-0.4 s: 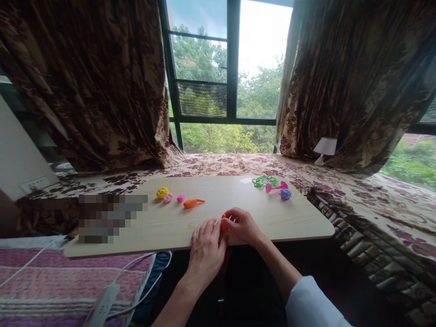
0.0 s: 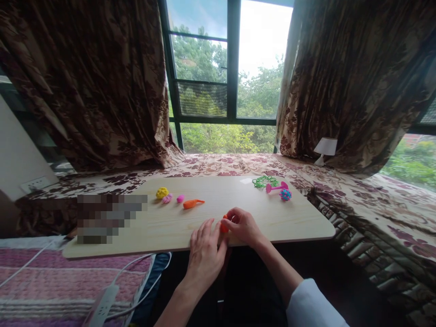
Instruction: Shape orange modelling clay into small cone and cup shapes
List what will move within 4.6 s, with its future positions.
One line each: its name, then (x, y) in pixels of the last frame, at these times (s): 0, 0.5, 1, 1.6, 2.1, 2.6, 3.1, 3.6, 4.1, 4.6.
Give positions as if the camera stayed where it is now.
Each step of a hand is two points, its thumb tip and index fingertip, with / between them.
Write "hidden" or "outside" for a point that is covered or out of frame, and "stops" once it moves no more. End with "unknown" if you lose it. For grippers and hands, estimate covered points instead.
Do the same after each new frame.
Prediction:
left hand: (223, 238)/(222, 222) (222, 238)/(222, 222) (225, 237)/(224, 222) (224, 238)/(222, 221) (224, 238)/(222, 222) (227, 239)/(225, 222) (224, 238)/(221, 222) (225, 238)/(223, 222) (223, 229)/(223, 220) (224, 223)/(223, 218)
right hand: (224, 221)/(226, 220) (227, 220)/(222, 219) (227, 220)/(225, 218) (227, 219)/(226, 218) (228, 219)/(224, 219) (227, 220)/(226, 219) (227, 219)/(226, 219) (231, 212)/(226, 214) stops

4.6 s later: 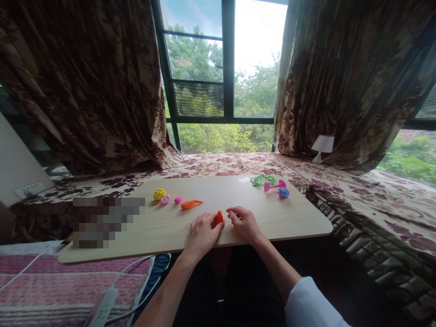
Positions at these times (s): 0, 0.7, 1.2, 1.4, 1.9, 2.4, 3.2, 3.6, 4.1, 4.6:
orange clay cone: (219, 219) (225, 213) (223, 214) (223, 213) (223, 214) (223, 214) (222, 215) stops
left hand: (222, 223)/(221, 218) (223, 219)/(220, 207) (222, 217)/(221, 211) (222, 217)/(219, 221) (218, 215)/(218, 222) (222, 216)/(223, 211) (220, 216)/(221, 212) (223, 220)/(223, 213) (225, 222)/(224, 214) (225, 223)/(224, 216)

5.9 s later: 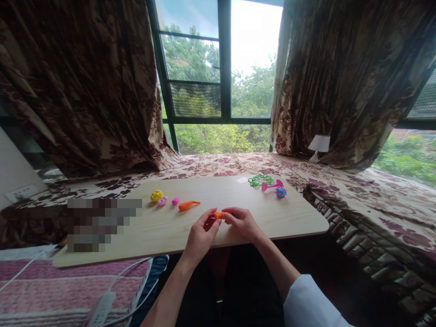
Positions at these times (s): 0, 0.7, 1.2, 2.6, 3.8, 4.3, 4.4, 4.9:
right hand: (226, 216)/(221, 213) (224, 217)/(221, 214) (224, 218)/(220, 213) (224, 219)/(220, 212) (232, 207)/(224, 208) (224, 220)/(220, 214) stops

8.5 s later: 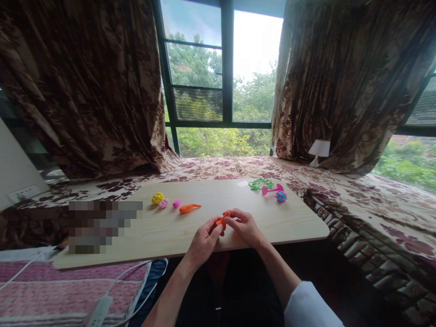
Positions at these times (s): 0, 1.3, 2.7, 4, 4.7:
orange clay cone: (222, 221) (223, 220) (222, 220) (226, 228) (224, 238)
left hand: (222, 225)/(227, 217) (223, 225)/(225, 217) (226, 225)/(228, 217) (209, 227)/(212, 219) (206, 228)/(211, 221)
right hand: (227, 219)/(223, 217) (230, 216)/(225, 214) (234, 211)/(225, 211) (223, 261)/(230, 224) (228, 285)/(229, 235)

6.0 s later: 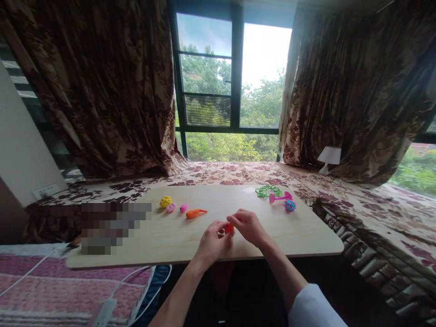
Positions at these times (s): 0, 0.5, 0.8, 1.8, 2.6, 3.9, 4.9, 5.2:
left hand: (233, 230)/(236, 225) (234, 231)/(235, 229) (235, 233)/(235, 232) (232, 231)/(235, 227) (234, 231)/(234, 233) (233, 238)/(233, 233) stops
right hand: (231, 216)/(230, 225) (233, 221)/(227, 219) (238, 216)/(229, 221) (239, 219)/(233, 221) (242, 240)/(236, 240) (232, 227)/(229, 228) (233, 234)/(230, 235) (234, 235)/(230, 234)

